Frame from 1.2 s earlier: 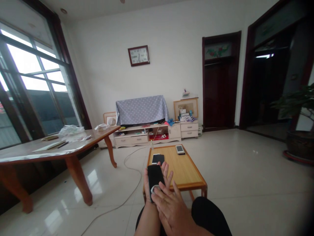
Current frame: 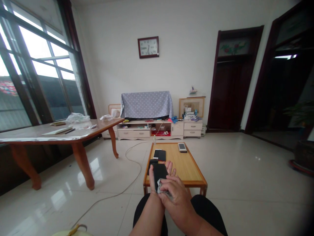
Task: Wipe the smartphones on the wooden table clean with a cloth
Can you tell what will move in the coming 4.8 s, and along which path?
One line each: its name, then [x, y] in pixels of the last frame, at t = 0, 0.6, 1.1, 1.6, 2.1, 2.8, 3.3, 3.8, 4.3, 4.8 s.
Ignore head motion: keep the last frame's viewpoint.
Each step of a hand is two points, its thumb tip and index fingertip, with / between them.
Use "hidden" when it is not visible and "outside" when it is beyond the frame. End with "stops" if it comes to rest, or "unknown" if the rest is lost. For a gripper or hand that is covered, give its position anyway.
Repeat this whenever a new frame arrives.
black smartphone: [160, 178] [158, 176] [160, 178] [163, 177] [164, 178] [161, 176] [163, 178] [165, 179] [168, 179] [164, 174]
small white cloth: [161, 186] [167, 185] [167, 187] [162, 190] [162, 178] [160, 187] [164, 181] [170, 172] [172, 172] [166, 181]
left hand: [153, 166]/[163, 163] [152, 165]/[162, 161] [153, 166]/[163, 163] [157, 166]/[166, 161] [159, 164]/[165, 158] [154, 163]/[165, 158] [156, 163]/[168, 155] [158, 162]/[170, 154] [162, 161]/[174, 156] [159, 160]/[166, 153]
right hand: [164, 193]/[162, 191] [168, 191]/[165, 190] [169, 194]/[167, 193] [166, 191]/[164, 192] [164, 181]/[164, 181] [164, 188]/[162, 187] [168, 184]/[165, 181] [175, 176]/[171, 175] [174, 176]/[170, 176] [168, 186]/[167, 181]

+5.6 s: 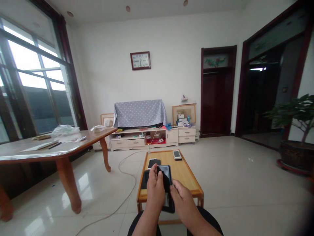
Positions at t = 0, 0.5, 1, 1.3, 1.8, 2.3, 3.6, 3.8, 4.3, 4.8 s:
black smartphone: [166, 187] [171, 189] [178, 190] [178, 187] [178, 183] [175, 179] [172, 179] [172, 177] [173, 178] [178, 176]
small white cloth: [172, 189] [179, 186] [181, 177] [179, 172] [180, 172] [178, 170] [176, 180] [175, 181] [175, 182] [190, 176]
left hand: [161, 172]/[157, 164] [170, 174]/[167, 170] [175, 175]/[172, 171] [176, 175]/[172, 169] [179, 178]/[177, 172] [179, 179]/[177, 171] [166, 168]/[162, 163] [166, 168]/[163, 163] [167, 168]/[163, 163] [190, 196]/[201, 190]
right hand: [170, 185]/[165, 184] [180, 184]/[177, 182] [181, 178]/[180, 177] [181, 176]/[178, 172] [180, 171]/[180, 172] [180, 169]/[179, 170] [179, 179]/[178, 180] [177, 181]/[177, 184] [177, 179]/[179, 183] [189, 173]/[187, 175]

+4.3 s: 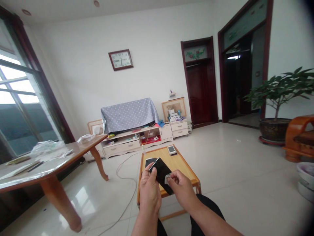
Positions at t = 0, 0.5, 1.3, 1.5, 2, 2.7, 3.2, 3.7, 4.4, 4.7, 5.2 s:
black smartphone: [164, 176] [169, 173] [174, 172] [172, 173] [167, 174] [171, 176] [173, 177] [173, 176] [171, 178] [168, 178] [161, 180]
small white cloth: [167, 179] [181, 170] [181, 170] [179, 173] [174, 181] [177, 182] [179, 168] [179, 168] [174, 177] [172, 166] [165, 163]
left hand: [156, 167]/[153, 162] [181, 190]/[190, 182] [179, 186]/[176, 173] [180, 185]/[170, 168] [178, 186]/[162, 165] [176, 189]/[166, 166] [173, 193]/[166, 169] [172, 194]/[165, 170] [172, 196]/[163, 171] [172, 197]/[160, 173] [162, 200]/[152, 175]
right hand: [168, 176]/[171, 179] [180, 167]/[178, 170] [179, 173]/[178, 167] [176, 175]/[175, 169] [173, 179]/[172, 172] [173, 175]/[172, 176] [177, 163]/[176, 166] [176, 165]/[175, 166] [173, 169]/[172, 172] [168, 166]/[172, 158] [169, 160]/[167, 157]

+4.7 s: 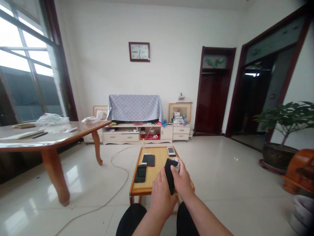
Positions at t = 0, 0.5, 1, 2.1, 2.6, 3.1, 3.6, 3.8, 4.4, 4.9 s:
black smartphone: [170, 176] [163, 176] [162, 177] [167, 179] [168, 180] [169, 182] [166, 178] stops
small white cloth: [177, 166] [171, 161] [165, 165] [173, 170] [172, 171] [167, 168] [171, 168] [165, 166] [173, 165] [168, 168]
left hand: [171, 195]/[164, 169] [161, 195]/[155, 170] [161, 197]/[155, 171] [166, 200]/[162, 172] [167, 199]/[162, 173] [166, 198]/[165, 174] [166, 198]/[160, 172] stops
right hand: [174, 165]/[178, 157] [176, 159]/[173, 156] [166, 168]/[165, 161] [170, 165]/[168, 162] [170, 166]/[168, 165] [168, 166]/[166, 168] [170, 163]/[168, 160] [166, 169]/[167, 159] [174, 159]/[173, 159] [169, 170]/[168, 171]

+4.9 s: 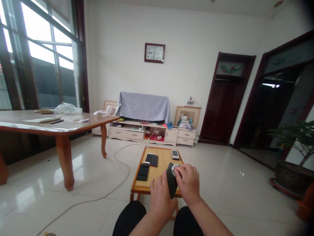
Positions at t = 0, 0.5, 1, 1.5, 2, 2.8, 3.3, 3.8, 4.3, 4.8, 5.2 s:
black smartphone: [172, 180] [172, 178] [170, 176] [170, 174] [171, 174] [179, 186] [174, 177] [176, 179] [180, 178] stops
small white cloth: [175, 169] [169, 172] [170, 171] [172, 176] [178, 174] [182, 174] [183, 177] [181, 174] [186, 176] stops
left hand: [171, 198]/[165, 172] [172, 196]/[167, 171] [170, 193]/[164, 170] [170, 188]/[162, 167] [168, 190]/[163, 167] [166, 200]/[178, 174] [162, 167]/[157, 162] [175, 173]/[174, 171] [178, 177]/[179, 172] [177, 176]/[176, 170] [176, 175]/[174, 169]
right hand: [176, 172]/[174, 172] [172, 173]/[171, 174] [173, 170]/[172, 172] [173, 173]/[178, 174] [179, 168]/[178, 174] [182, 172]/[180, 173] [187, 175]/[181, 173] [182, 170]/[177, 173] [188, 168]/[184, 174] [189, 170]/[186, 176] [187, 170]/[184, 176]

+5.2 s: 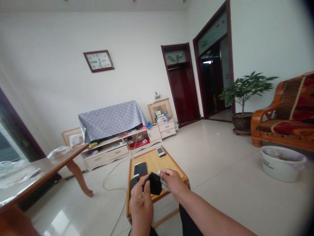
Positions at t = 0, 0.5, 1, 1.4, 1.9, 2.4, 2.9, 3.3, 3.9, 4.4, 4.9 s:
black smartphone: [154, 184] [152, 186] [152, 186] [155, 188] [156, 195] [158, 192] [155, 194] [154, 202] [154, 204] [151, 198] [150, 184]
small white cloth: [163, 180] [163, 184] [166, 182] [159, 179] [156, 184] [158, 180] [155, 182] [154, 181] [153, 178] [153, 179] [152, 172]
left hand: [149, 185]/[147, 179] [146, 186]/[146, 179] [143, 185]/[143, 180] [148, 186]/[149, 180] [153, 186]/[151, 182] [157, 188]/[157, 180] [154, 188]/[156, 182] [149, 185]/[150, 179] [150, 184]/[152, 180] [141, 178]/[144, 175] unknown
right hand: [160, 173]/[160, 179] [159, 175]/[161, 182] [162, 172]/[162, 176] [158, 171]/[156, 175] [153, 176]/[154, 179] [155, 173]/[156, 176] [152, 178]/[151, 175] [152, 182]/[151, 173] [153, 179]/[154, 185] [152, 184]/[151, 190] [151, 176]/[149, 178]

